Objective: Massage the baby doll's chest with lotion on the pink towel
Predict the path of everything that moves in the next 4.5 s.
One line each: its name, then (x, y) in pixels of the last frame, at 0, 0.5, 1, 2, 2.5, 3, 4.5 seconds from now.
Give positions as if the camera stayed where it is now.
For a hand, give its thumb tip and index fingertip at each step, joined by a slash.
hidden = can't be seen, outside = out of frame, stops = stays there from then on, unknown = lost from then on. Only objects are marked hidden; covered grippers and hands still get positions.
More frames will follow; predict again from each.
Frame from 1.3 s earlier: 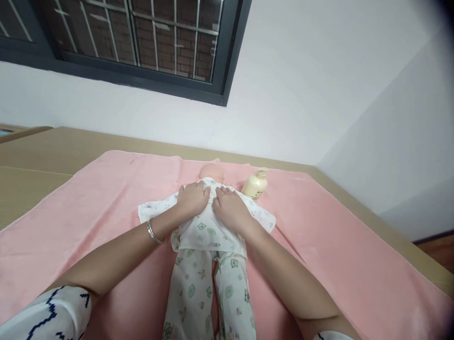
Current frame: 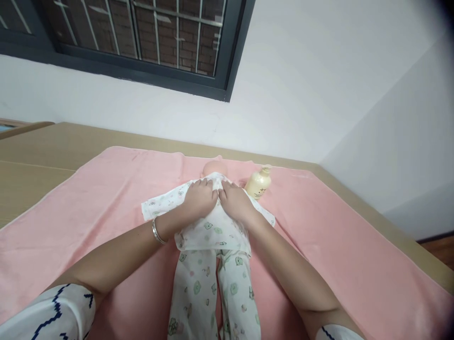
baby doll in white patterned pajamas: (214, 232) (214, 232) (214, 232) (214, 232) (214, 232) (214, 233) (218, 222)
left hand: (214, 189)/(212, 186) (215, 194)/(214, 186) (216, 197)/(216, 189) (204, 178)/(211, 170) (204, 177)/(212, 167) (198, 169)/(206, 164) (190, 161)/(199, 157)
right hand: (221, 189)/(219, 189) (223, 190)/(222, 189) (223, 189)/(222, 189) (208, 195)/(210, 179) (209, 198)/(205, 185) (206, 210)/(212, 184) (221, 187)/(229, 189)

